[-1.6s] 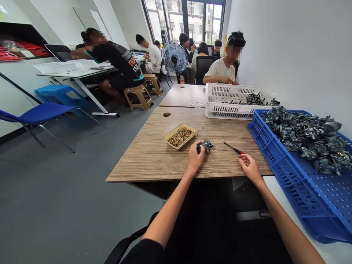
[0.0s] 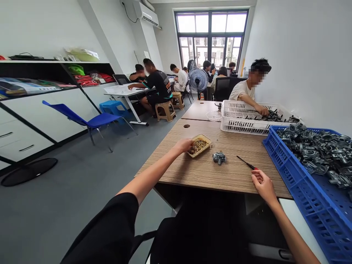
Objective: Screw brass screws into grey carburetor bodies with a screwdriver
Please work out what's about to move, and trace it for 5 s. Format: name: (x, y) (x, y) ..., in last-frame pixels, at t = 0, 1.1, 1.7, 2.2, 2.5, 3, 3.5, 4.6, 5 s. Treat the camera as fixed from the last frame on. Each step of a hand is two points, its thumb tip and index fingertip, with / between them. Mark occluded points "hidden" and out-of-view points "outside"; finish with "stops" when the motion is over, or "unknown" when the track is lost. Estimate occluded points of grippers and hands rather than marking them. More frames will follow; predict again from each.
left hand: (190, 146)/(192, 146) (190, 146)/(191, 147) (190, 146)/(192, 147) (189, 147)/(193, 148) (190, 143)/(191, 143) (189, 143)/(191, 143) (190, 145)/(193, 146) (216, 156)/(216, 157) (220, 159)/(219, 160)

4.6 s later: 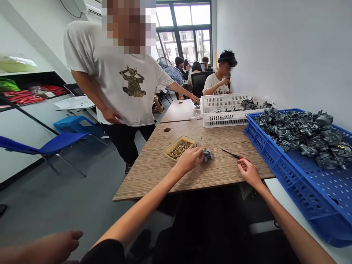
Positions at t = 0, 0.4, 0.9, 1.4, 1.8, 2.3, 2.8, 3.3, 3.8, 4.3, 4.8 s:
red-handled screwdriver: (235, 155) (236, 156) (236, 156) (235, 157) (230, 159) (232, 158) (231, 158) (228, 159) stops
left hand: (201, 155)/(201, 156) (206, 157)/(205, 158) (208, 156)/(209, 157) (210, 158)/(212, 157) (211, 161)/(212, 160) (212, 162)/(214, 160) (212, 161)/(213, 160) (212, 162)/(214, 160) (212, 162)/(214, 160) (211, 161)/(212, 157) (210, 161)/(212, 156)
right hand: (239, 164)/(237, 164) (238, 164)/(237, 164) (241, 161)/(240, 157) (241, 159)/(239, 159) (237, 158)/(234, 157) (237, 158)/(235, 157) (236, 159)/(233, 156) (234, 162)/(229, 160) (233, 162)/(228, 161) (233, 165)/(228, 156) (231, 164)/(234, 163)

